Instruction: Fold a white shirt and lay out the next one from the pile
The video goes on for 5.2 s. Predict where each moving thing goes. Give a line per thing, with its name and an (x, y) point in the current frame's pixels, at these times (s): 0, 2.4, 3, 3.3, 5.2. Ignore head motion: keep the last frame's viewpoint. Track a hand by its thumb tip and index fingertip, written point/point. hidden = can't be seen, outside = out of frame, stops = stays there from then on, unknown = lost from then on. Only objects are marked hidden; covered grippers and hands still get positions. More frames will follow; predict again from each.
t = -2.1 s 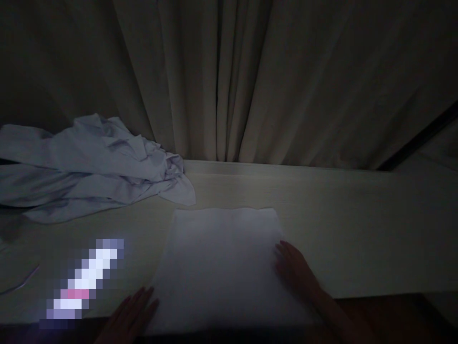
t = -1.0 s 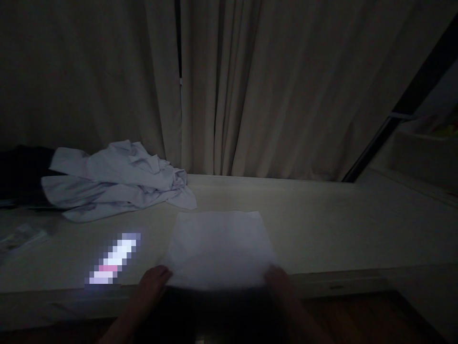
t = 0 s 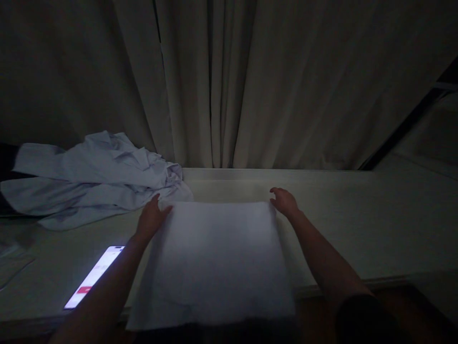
white folded shirt: (216, 260) (219, 256) (223, 262) (219, 263) (171, 264)
left hand: (170, 207)/(160, 197) (171, 225)/(170, 224) unknown
right hand: (272, 201)/(271, 193) (267, 219)/(269, 224) (260, 213)/(263, 214) (261, 215)/(264, 218) (178, 199)/(184, 193)

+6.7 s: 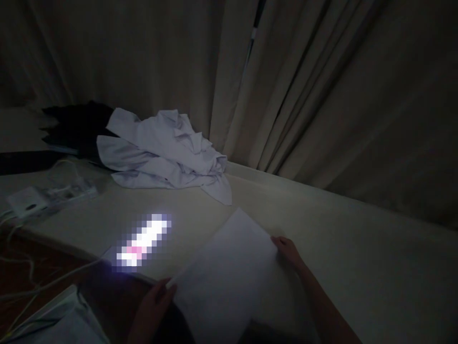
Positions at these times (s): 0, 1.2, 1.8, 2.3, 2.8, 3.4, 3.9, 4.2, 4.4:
white folded shirt: (225, 269) (256, 288) (259, 289) (262, 292) (264, 295) (259, 286) (264, 282) (263, 289) (261, 287)
left hand: (176, 286)/(174, 283) (214, 327)/(210, 323) (199, 294)/(195, 290) (206, 291)/(200, 296) (218, 255)/(216, 248) (233, 226)/(230, 227) (242, 224)/(240, 221) (226, 278)/(222, 266) (230, 265)/(229, 254)
right hand: (273, 237)/(274, 246) (326, 313)/(317, 317) (321, 336)/outside outside (333, 306)/(327, 298) (315, 271)/(312, 263) (312, 267)/(306, 264) (315, 280)/(312, 282) (321, 304)/(317, 307)

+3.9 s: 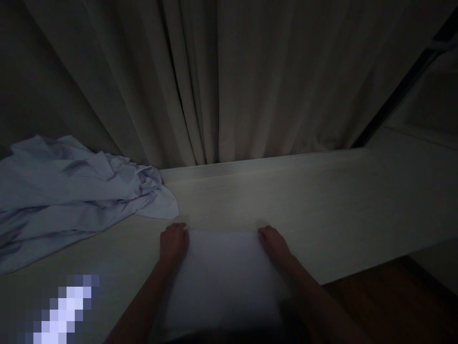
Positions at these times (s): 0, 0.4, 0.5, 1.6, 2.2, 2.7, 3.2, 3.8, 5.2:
white folded shirt: (223, 279) (223, 287) (220, 287) (189, 306) (193, 296) (189, 302) (189, 309) (192, 308) (189, 313)
left hand: (185, 235)/(185, 231) (181, 303)/(177, 291) (181, 288)/(181, 274) outside unknown
right hand: (262, 236)/(259, 235) (266, 247)/(266, 250) (274, 266)/(274, 270) (266, 301)/(265, 307) (242, 239)/(243, 244) (256, 278)/(261, 283) outside outside outside

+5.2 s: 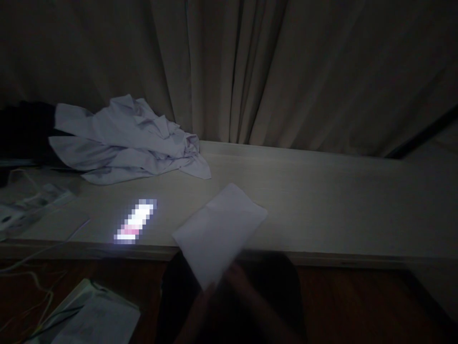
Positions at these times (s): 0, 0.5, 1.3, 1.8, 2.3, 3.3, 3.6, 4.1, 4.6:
left hand: (215, 283)/(215, 282) (211, 278)/(213, 281) (209, 272)/(211, 271) (206, 274)/(210, 287) (190, 280)/(193, 286) (192, 281)/(195, 285) (194, 282)/(193, 287) (194, 286)/(192, 286) (196, 287)/(197, 286)
right hand: (218, 264)/(216, 262) (221, 255)/(216, 257) (220, 256)/(218, 252) (224, 253)/(221, 255) (238, 248)/(239, 249) (266, 225)/(267, 233) (268, 227)/(267, 231) (270, 225)/(269, 226) (271, 226)/(270, 226)

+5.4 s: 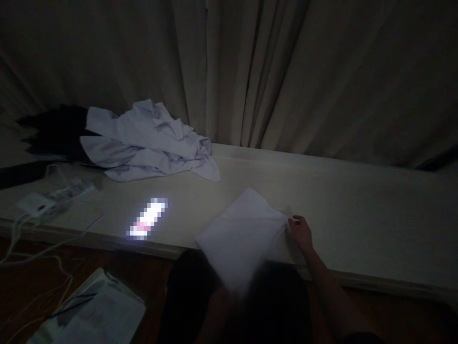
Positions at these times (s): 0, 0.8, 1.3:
left hand: (241, 290)/(238, 288) (244, 291)/(240, 286) (197, 251)/(195, 247)
right hand: (290, 221)/(293, 218) (246, 292)/(242, 289) (244, 289)/(243, 287)

